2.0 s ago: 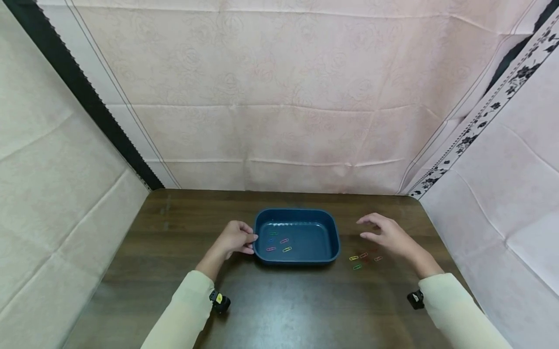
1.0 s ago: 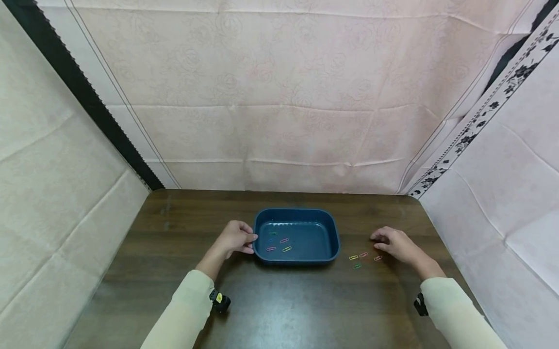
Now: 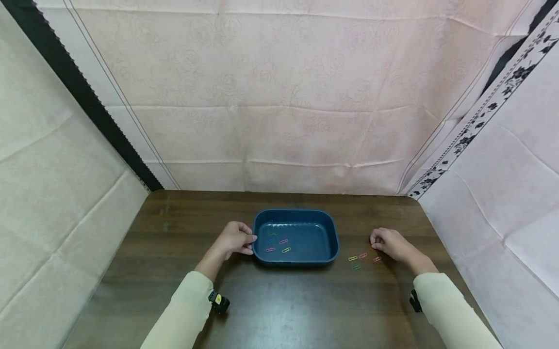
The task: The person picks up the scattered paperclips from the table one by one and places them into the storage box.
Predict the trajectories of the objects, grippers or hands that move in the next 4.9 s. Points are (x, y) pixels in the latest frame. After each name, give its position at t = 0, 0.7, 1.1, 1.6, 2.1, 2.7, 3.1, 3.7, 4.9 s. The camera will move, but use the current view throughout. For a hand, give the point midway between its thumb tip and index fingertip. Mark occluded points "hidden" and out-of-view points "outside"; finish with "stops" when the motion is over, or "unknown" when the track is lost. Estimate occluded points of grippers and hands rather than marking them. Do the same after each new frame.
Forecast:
red paperclip: (373, 245) (372, 245) (365, 238) (355, 230) (341, 223) (316, 223) (305, 224) (290, 229) (284, 234)
right hand: (370, 245) (370, 244) (364, 237) (354, 228) (339, 222) (315, 221) (303, 223) (288, 228) (281, 235)

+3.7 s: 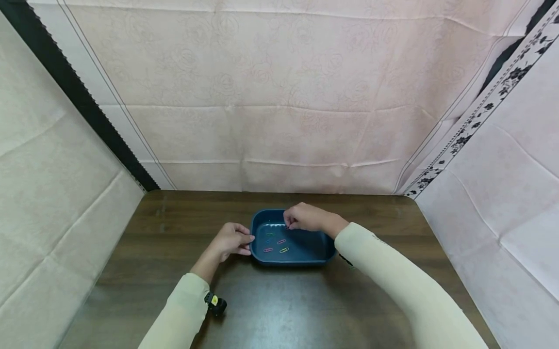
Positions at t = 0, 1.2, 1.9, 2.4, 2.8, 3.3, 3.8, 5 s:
right hand: (286, 228) (279, 235) (279, 237) (278, 236) (279, 231) (288, 226) (303, 223) (350, 232)

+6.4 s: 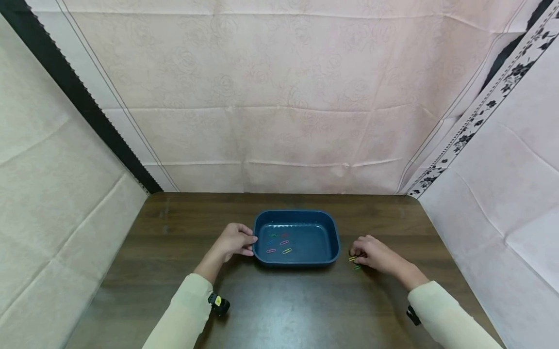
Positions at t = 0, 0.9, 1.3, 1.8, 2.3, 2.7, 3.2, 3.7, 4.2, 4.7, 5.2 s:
yellow paperclip: (353, 258) (353, 259) (351, 259) (353, 249) (354, 239) (348, 231) (338, 226) (320, 228) (309, 235) (301, 238) (296, 246)
right hand: (350, 260) (351, 259) (350, 259) (353, 250) (353, 240) (347, 233) (336, 226) (319, 229) (308, 237) (300, 239) (293, 246)

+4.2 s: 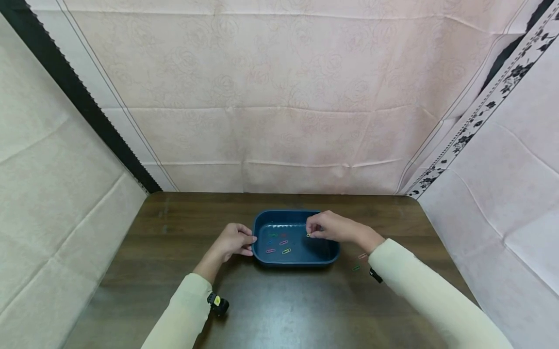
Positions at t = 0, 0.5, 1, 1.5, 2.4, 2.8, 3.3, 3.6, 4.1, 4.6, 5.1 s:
yellow paperclip: (309, 236) (301, 239) (295, 246) (295, 251) stops
right hand: (307, 237) (299, 239) (293, 246) (293, 251) (293, 255) (292, 254) (292, 254) (292, 253) (295, 243) (303, 236) (317, 231)

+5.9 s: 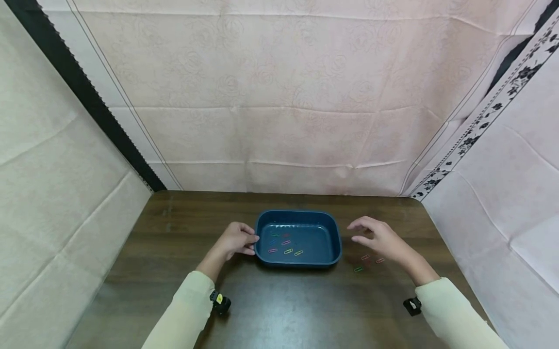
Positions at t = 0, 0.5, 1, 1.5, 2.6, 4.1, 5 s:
pink paperclip: (366, 257) (366, 257) (366, 257) (364, 257) (363, 257) (353, 228) (319, 226)
right hand: (348, 234) (361, 244) (364, 253) (362, 257) (363, 257) (351, 227) (317, 227)

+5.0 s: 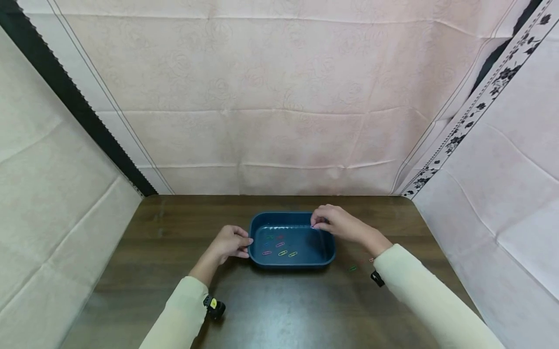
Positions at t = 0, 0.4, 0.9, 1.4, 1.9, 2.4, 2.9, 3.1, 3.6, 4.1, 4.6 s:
pink paperclip: (313, 227) (303, 230) (293, 234) (292, 242) stops
right hand: (311, 227) (301, 231) (291, 235) (290, 242) (289, 242) (288, 242) (288, 243) (288, 242) (288, 234) (292, 227) (301, 224)

